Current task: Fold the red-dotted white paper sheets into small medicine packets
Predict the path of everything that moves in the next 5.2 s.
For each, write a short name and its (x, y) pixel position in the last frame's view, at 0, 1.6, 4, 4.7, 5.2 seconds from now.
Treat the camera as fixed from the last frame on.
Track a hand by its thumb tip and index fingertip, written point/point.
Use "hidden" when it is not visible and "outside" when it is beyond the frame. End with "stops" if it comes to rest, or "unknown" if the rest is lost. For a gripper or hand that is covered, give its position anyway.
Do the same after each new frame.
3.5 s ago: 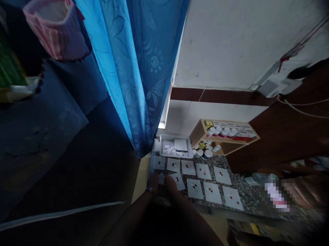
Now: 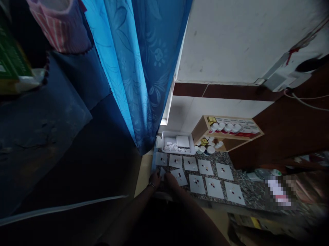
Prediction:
right hand: (166, 178)/(165, 179) (166, 177)/(163, 174) stops

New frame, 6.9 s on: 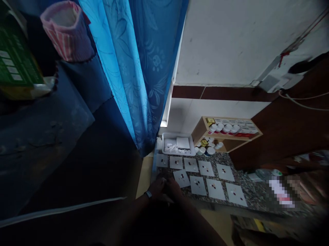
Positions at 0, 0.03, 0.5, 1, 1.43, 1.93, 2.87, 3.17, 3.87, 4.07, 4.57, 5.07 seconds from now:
right hand: (166, 187)/(164, 183) (166, 187)/(164, 183) (167, 191)/(163, 184) (169, 198)/(164, 188) (169, 189)/(165, 187) (168, 189)/(164, 184) (169, 188)/(165, 184) (167, 186)/(165, 184) (167, 182)/(167, 182) (167, 181)/(167, 181) (168, 179)/(167, 176) (169, 181)/(167, 179)

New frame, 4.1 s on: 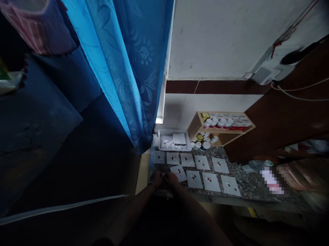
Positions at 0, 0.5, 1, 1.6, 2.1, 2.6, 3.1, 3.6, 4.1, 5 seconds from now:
left hand: (162, 176)/(162, 176) (163, 175)/(164, 175) (164, 175)/(164, 176) (163, 177)/(163, 179) (163, 177)/(164, 178) (163, 178)/(165, 175) (164, 177)/(166, 177) (163, 176)/(165, 176) (161, 176)/(163, 172) (164, 185)/(166, 176)

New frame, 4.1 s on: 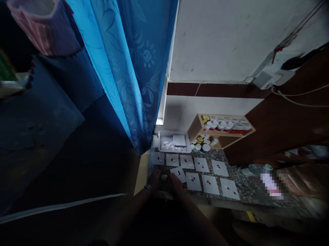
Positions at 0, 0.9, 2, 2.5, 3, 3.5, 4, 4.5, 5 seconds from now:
white paper sheet with pills: (164, 177) hidden (170, 149) stops
white paper sheet with pills: (178, 175) (178, 175) (178, 175) (177, 176) (173, 182) (171, 181) stops
left hand: (160, 178)/(162, 173) (163, 187)/(165, 177) (160, 180)/(163, 175) (169, 187)/(171, 181) (167, 195)/(169, 187) (169, 194)/(171, 186) (169, 193)/(171, 184) (170, 190)/(170, 186) (171, 190)/(170, 189)
right hand: (169, 180)/(166, 176) (166, 182)/(162, 175) (169, 154)/(168, 151) (177, 187)/(174, 185) (177, 191)/(173, 186) (173, 184)/(169, 177) (171, 187)/(167, 182) (178, 188)/(174, 182) (177, 188)/(173, 183)

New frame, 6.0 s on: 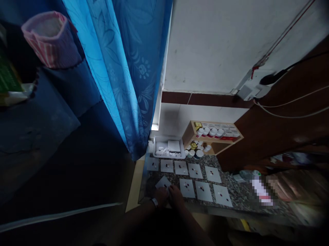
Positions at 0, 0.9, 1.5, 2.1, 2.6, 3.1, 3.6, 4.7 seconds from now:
left hand: (167, 196)/(167, 192) (163, 191)/(162, 193) (161, 185)/(162, 185) (165, 192)/(168, 185) (165, 193)/(166, 183) (166, 191)/(166, 182) (165, 189)/(166, 181) (165, 191)/(165, 191)
right hand: (170, 194)/(167, 189) (171, 194)/(168, 192) (169, 186)/(169, 186) (169, 183)/(169, 184) (170, 183)/(170, 183) (171, 183)/(169, 183) (169, 191)/(165, 183) (168, 191)/(164, 185)

